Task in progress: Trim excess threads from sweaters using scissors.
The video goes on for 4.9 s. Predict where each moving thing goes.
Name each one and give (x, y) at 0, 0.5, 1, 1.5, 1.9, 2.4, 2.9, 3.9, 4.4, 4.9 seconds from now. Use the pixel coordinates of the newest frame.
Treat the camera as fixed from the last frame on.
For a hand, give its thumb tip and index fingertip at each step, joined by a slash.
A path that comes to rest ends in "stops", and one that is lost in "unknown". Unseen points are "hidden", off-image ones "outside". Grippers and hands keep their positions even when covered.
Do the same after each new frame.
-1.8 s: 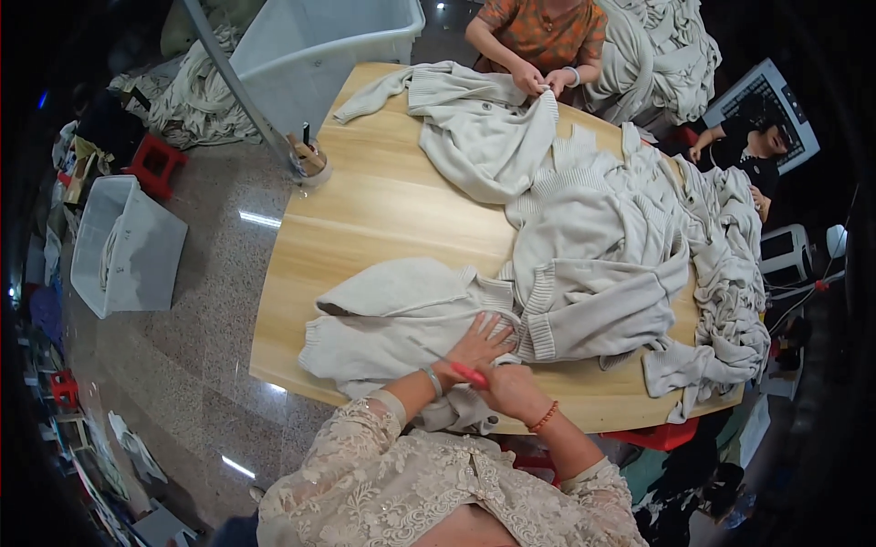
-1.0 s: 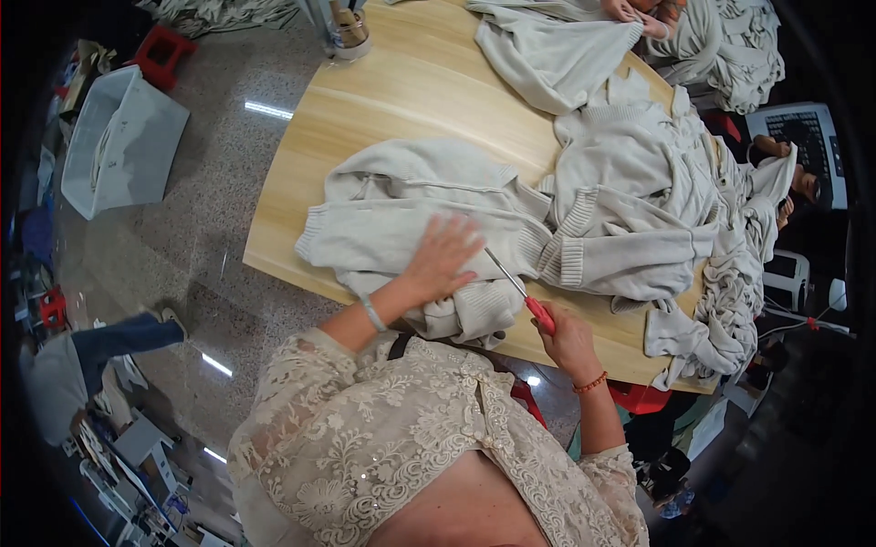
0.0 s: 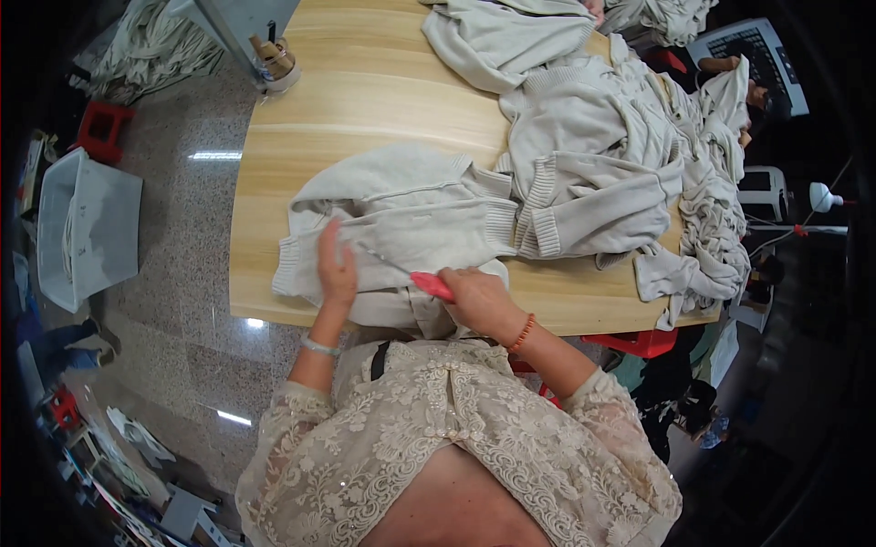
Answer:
red-handled tool with long metal tip: (422, 280) (494, 287) (460, 300) (490, 272) (554, 179) (487, 207) (532, 288) (463, 308) (469, 309) (496, 315)
light grey buttoned knit sweater: (404, 230) (404, 230) (406, 230) (399, 209) (419, 200) (398, 197) (401, 215) stops
left hand: (347, 245)/(339, 220) (406, 265)/(401, 218) (312, 181)/(310, 170) (383, 314)/(394, 288) (329, 221)/(324, 207) (362, 282)/(370, 258) (378, 318)/(382, 295) (384, 299)/(379, 283) (395, 294)/(393, 285) (427, 293)/(424, 284)
right hand: (443, 299)/(447, 284) (501, 305)/(508, 300) (463, 323)/(479, 310) (496, 296)/(497, 287) (538, 210)/(546, 200) (498, 240)/(504, 230) (550, 300)/(555, 290) (479, 323)/(474, 306) (485, 326)/(484, 314) (507, 329)/(509, 319)

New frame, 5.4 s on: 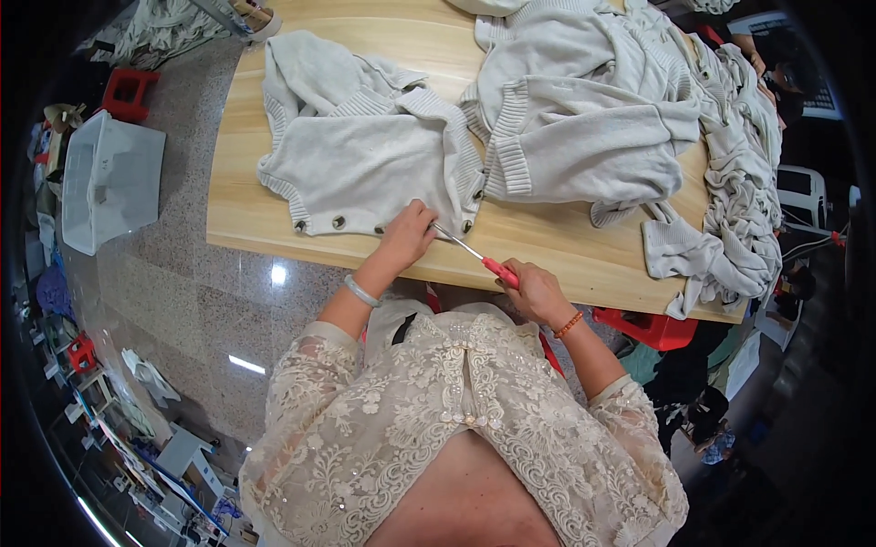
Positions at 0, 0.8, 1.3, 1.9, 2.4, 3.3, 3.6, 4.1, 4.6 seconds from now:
red-handled tool with long metal tip: (494, 267) (526, 275) (531, 282) (534, 269) (531, 266) (495, 238) (480, 237) (503, 252) (567, 288)
light grey buttoned knit sweater: (370, 150) (370, 150) (375, 151) (368, 151) (367, 154) (358, 125) (301, 39) outside outside
left hand: (435, 233)/(433, 216) (461, 239)/(462, 225) (459, 236)/(463, 226) (464, 217)/(464, 210) (464, 219)/(469, 211) (293, 77)/(307, 67) outside unknown
right hand: (501, 284)/(506, 274) (536, 292)/(538, 281) (540, 298)/(542, 290) (539, 290)/(545, 285) (534, 284)/(540, 278) (502, 259)/(504, 250) (484, 254)/(490, 247) (505, 272)/(511, 261) (564, 296)/(571, 287)

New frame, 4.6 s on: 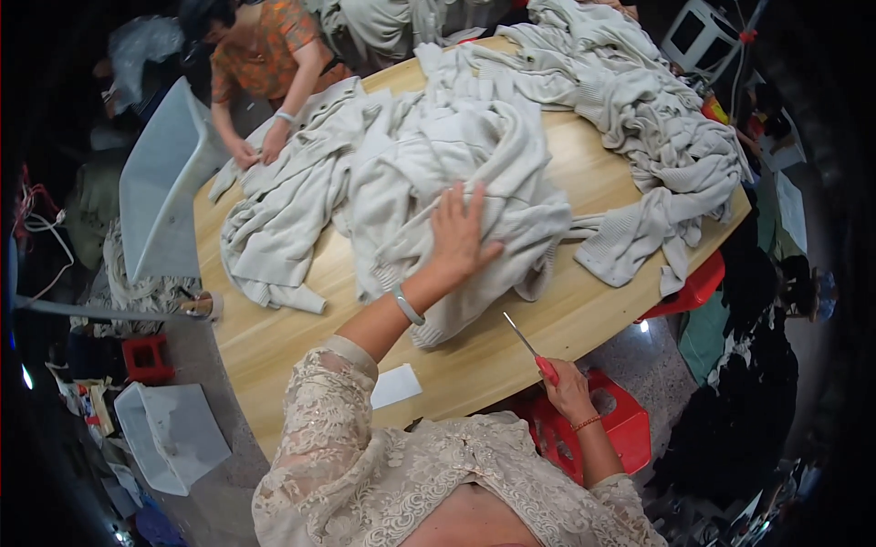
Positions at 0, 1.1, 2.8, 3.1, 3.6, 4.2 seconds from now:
red-handled tool with long metal tip: (543, 365) (541, 318) (418, 335) (443, 313) (456, 328) (409, 344)
light grey buttoned knit sweater: (479, 239) (492, 297) (407, 372) (416, 368) (399, 373) (382, 375)
left hand: (493, 243)/(478, 182) (446, 350)/(440, 315) (309, 367)/(307, 351) (312, 355)/(311, 347) (292, 368)/(303, 360) (269, 416)/(272, 405)
right hand: (544, 374)/(547, 361) (529, 347)/(543, 330) (405, 364)/(401, 353) (438, 350)/(448, 352) (450, 354)/(463, 336) (417, 365)/(423, 354)

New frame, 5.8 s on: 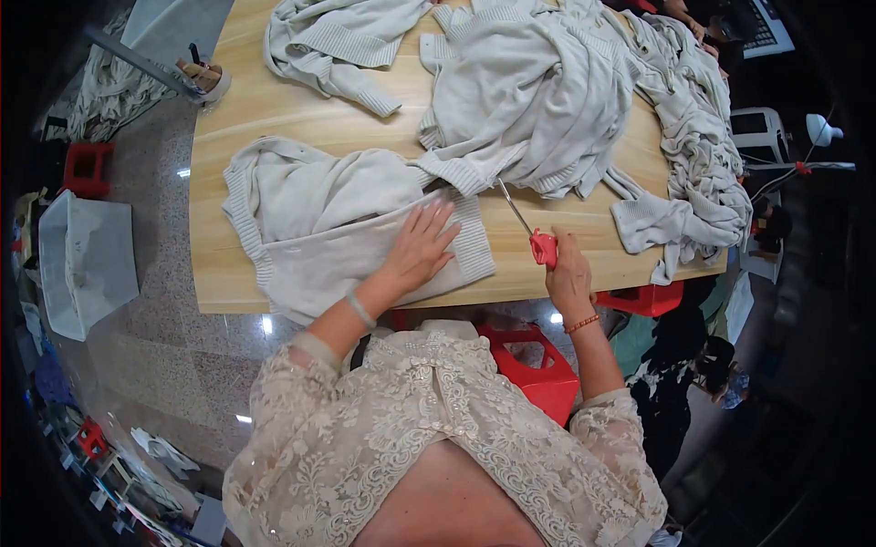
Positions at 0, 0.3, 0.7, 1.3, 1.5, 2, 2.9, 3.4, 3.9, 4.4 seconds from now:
red-handled tool with long metal tip: (541, 243) (523, 256) (450, 253) (440, 275) (474, 277) (382, 278) (396, 266) (319, 154) (321, 131) (436, 39)
light grey buttoned knit sweater: (349, 226) (349, 226) (349, 226) (349, 226) (349, 226) (349, 226) (348, 220) (335, 231) (313, 244) (331, 205)
left hand: (449, 254)/(457, 223) (469, 235)/(469, 202) (468, 238)/(474, 208) (473, 239)/(480, 208) (443, 255)/(447, 222) (329, 258)/(295, 232) (242, 192)/(231, 183) (253, 186)/(252, 175) (148, 244)/(140, 230) (122, 235)/(109, 226)
right hand: (553, 256)/(556, 235) (537, 271)/(539, 261) (474, 264)/(479, 254) (461, 286)/(460, 274) (484, 290)/(476, 270) (394, 296)/(407, 281) (398, 279)/(421, 274) (326, 197)/(329, 167) (345, 172)/(346, 152) (448, 86)/(452, 71)

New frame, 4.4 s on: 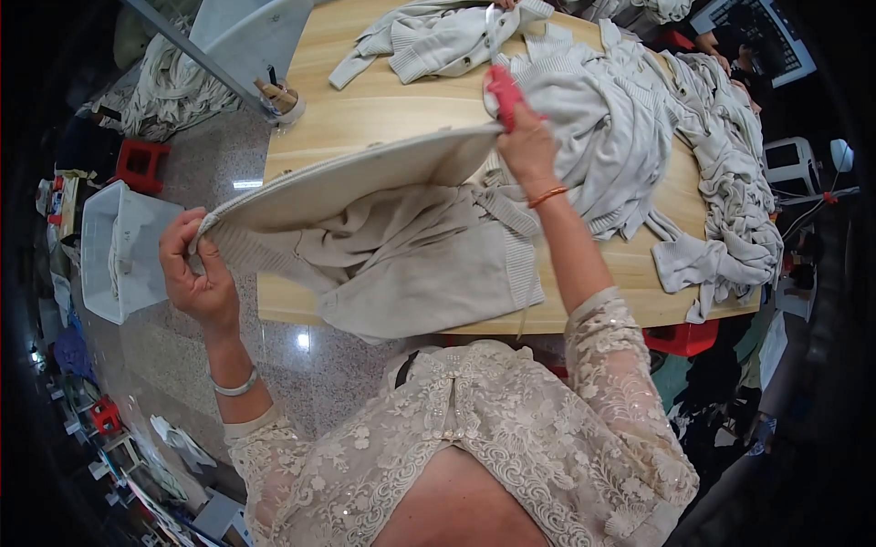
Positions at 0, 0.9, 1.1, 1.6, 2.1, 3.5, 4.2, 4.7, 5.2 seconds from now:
red-handled tool with long metal tip: (501, 88) (449, 317) (419, 315) (449, 310) (464, 316) (545, 291) (574, 283) (572, 275) (544, 281)
light grey buttoned knit sweater: (404, 232) (411, 247) (411, 247) (411, 247) (411, 247) (411, 247) (411, 247) (411, 247) (413, 259)
left hand: (209, 232)/(198, 221) (349, 316)/(342, 306) (346, 316)/(342, 310) (383, 307)/(376, 292) (401, 304)/(390, 286) (486, 264)/(485, 248) (511, 247)/(513, 231) (510, 251)/(513, 241) (368, 292)/(319, 293)
right hand: (511, 132)/(514, 118) (473, 323)/(467, 308) (438, 327)/(440, 309) (464, 322)/(463, 308) (482, 328)/(479, 314) (551, 306)/(555, 298) (576, 297)/(583, 292) (572, 291)/(578, 285) (551, 295)/(555, 290)

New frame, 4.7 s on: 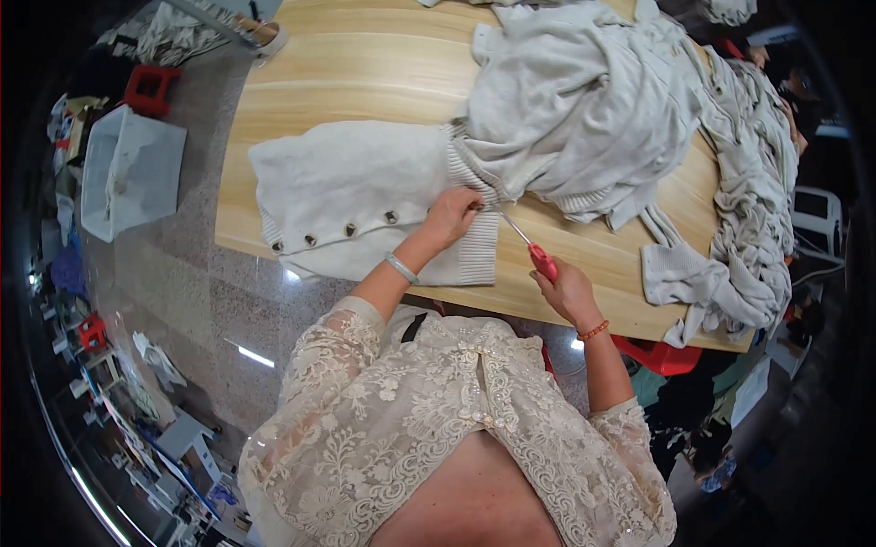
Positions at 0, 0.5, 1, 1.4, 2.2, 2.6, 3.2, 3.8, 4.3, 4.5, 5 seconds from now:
red-handled tool with long metal tip: (539, 257) (506, 257) (496, 233) (557, 253) (603, 159) (588, 138) (652, 157) (448, 259) (501, 155) (441, 258) (443, 315)
light grey buttoned knit sweater: (370, 196) (383, 206) (360, 122) (359, 28) stops
light grey buttoned knit sweater: (575, 112) (575, 112) (575, 112) (575, 112) (587, 138) (356, 237) (410, 165) (439, 180) (439, 170) (437, 163) (451, 194)
left hand: (474, 215)/(478, 204) (325, 232)/(279, 226) (293, 70)/(292, 43) (494, 121)/(511, 79) (522, 199)/(558, 188) outside (141, 48)/(152, 22) (346, 206)/(330, 187) (434, 243)/(444, 239) (436, 235)/(458, 241) (358, 186)/(358, 184)
right hand: (533, 275)/(545, 270) (509, 274)/(517, 270) (498, 250)/(507, 246) (552, 263)/(559, 260) (572, 191)/(608, 181) (566, 171)/(587, 160) (622, 179)/(624, 176) (451, 290)/(464, 266) (485, 195)/(503, 180) (434, 289)/(453, 258) (452, 328)/(456, 322)

